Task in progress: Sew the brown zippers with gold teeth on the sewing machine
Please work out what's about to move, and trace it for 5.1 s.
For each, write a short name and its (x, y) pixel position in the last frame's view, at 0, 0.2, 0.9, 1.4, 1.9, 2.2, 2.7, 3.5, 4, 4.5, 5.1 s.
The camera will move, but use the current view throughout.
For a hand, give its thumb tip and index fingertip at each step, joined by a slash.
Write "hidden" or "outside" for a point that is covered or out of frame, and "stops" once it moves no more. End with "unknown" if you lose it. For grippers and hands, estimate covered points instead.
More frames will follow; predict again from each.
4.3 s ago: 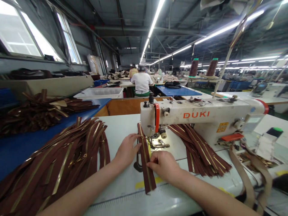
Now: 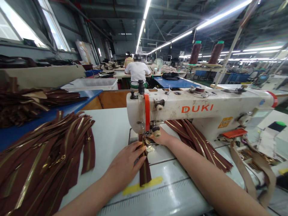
left hand: (145, 155)/(147, 148) (145, 157)/(147, 149) (145, 163)/(147, 151) (146, 162)/(147, 151) (145, 162)/(147, 151) (146, 170)/(148, 156) (145, 188)/(152, 179) (140, 186)/(152, 177) (145, 183)/(156, 178) stops

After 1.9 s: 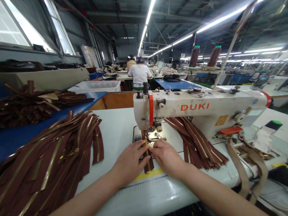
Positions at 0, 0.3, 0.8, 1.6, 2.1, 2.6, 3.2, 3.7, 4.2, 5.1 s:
left hand: (148, 156)/(149, 147) (148, 163)/(150, 151) (147, 176)/(153, 170) (143, 175)/(153, 168) (147, 172)/(157, 168) (146, 173)/(157, 169) (147, 173)/(156, 168) (148, 176)/(156, 170) (146, 176)/(156, 170) (146, 173)/(154, 165)
right hand: (151, 153)/(150, 156) (154, 157)/(151, 159) (157, 170)/(153, 174) (157, 174)/(152, 175) (158, 174)/(153, 174) (157, 175)/(152, 174) (158, 175)/(153, 173) (162, 173)/(154, 176) (152, 154)/(151, 156) (151, 155)/(154, 157)

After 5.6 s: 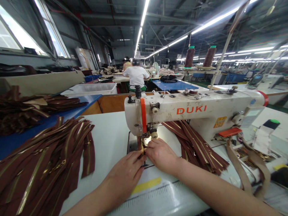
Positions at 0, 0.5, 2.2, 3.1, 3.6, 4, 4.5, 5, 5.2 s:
brown zipper with gold teeth: (140, 144) (140, 143) (131, 150) (94, 212) (101, 188) (95, 188) stops
left hand: (142, 167)/(148, 158) (141, 161)/(144, 151) (125, 166)/(138, 160) unknown
right hand: (146, 154)/(148, 156) (146, 153)/(147, 154) (146, 162)/(146, 165) (141, 171)/(147, 171) (132, 156)/(135, 161) (141, 155)/(138, 158) (143, 159)/(141, 162) (145, 157)/(144, 161) (145, 157)/(144, 160)

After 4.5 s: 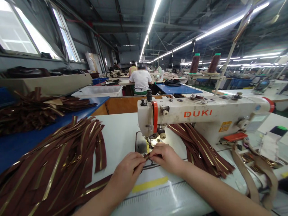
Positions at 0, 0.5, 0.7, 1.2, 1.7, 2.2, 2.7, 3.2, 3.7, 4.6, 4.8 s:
brown zipper with gold teeth: (109, 181) (107, 183) (108, 183) (108, 186) (142, 199) (143, 198) (152, 191) (152, 189) (153, 184) (153, 182) (153, 180)
left hand: (143, 161)/(148, 163) (140, 164)/(147, 163) (139, 165)/(149, 163) (139, 168)/(149, 162) (145, 169)/(152, 169) (140, 173)/(152, 166) (145, 165)/(153, 157) (146, 161)/(153, 154) (148, 156)/(155, 151) (148, 158)/(153, 155) (148, 158)/(154, 154)
right hand: (151, 158)/(149, 160) (153, 156)/(152, 160) (152, 156)/(151, 159) (152, 155)/(151, 158) (151, 155)/(151, 157) (151, 153)/(150, 156) (157, 157)/(153, 161) (154, 161)/(155, 164) (155, 158)/(155, 160) (155, 158)/(153, 159) (155, 156)/(154, 157)

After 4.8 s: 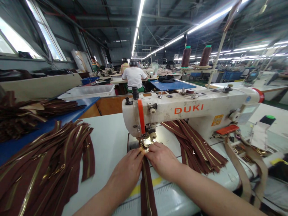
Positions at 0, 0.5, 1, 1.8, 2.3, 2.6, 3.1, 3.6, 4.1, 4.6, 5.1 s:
brown zipper with gold teeth: (146, 183) (148, 187) (150, 189) (147, 179) (146, 177) (147, 181) (147, 185) (148, 184) (146, 183) (145, 174) (143, 162)
left hand: (140, 160)/(146, 155) (144, 191)/(152, 178) (151, 205)/(157, 192) (149, 204)/(156, 195) unknown
right hand: (147, 157)/(146, 158) (153, 170)/(151, 176) (155, 179)/(152, 188) (151, 184)/(150, 185) (150, 189)/(149, 186) (152, 188)/(150, 184) (154, 188)/(152, 187) (155, 189)/(152, 187) (154, 188)/(151, 185) (152, 173)/(150, 171) (149, 156)/(146, 155)

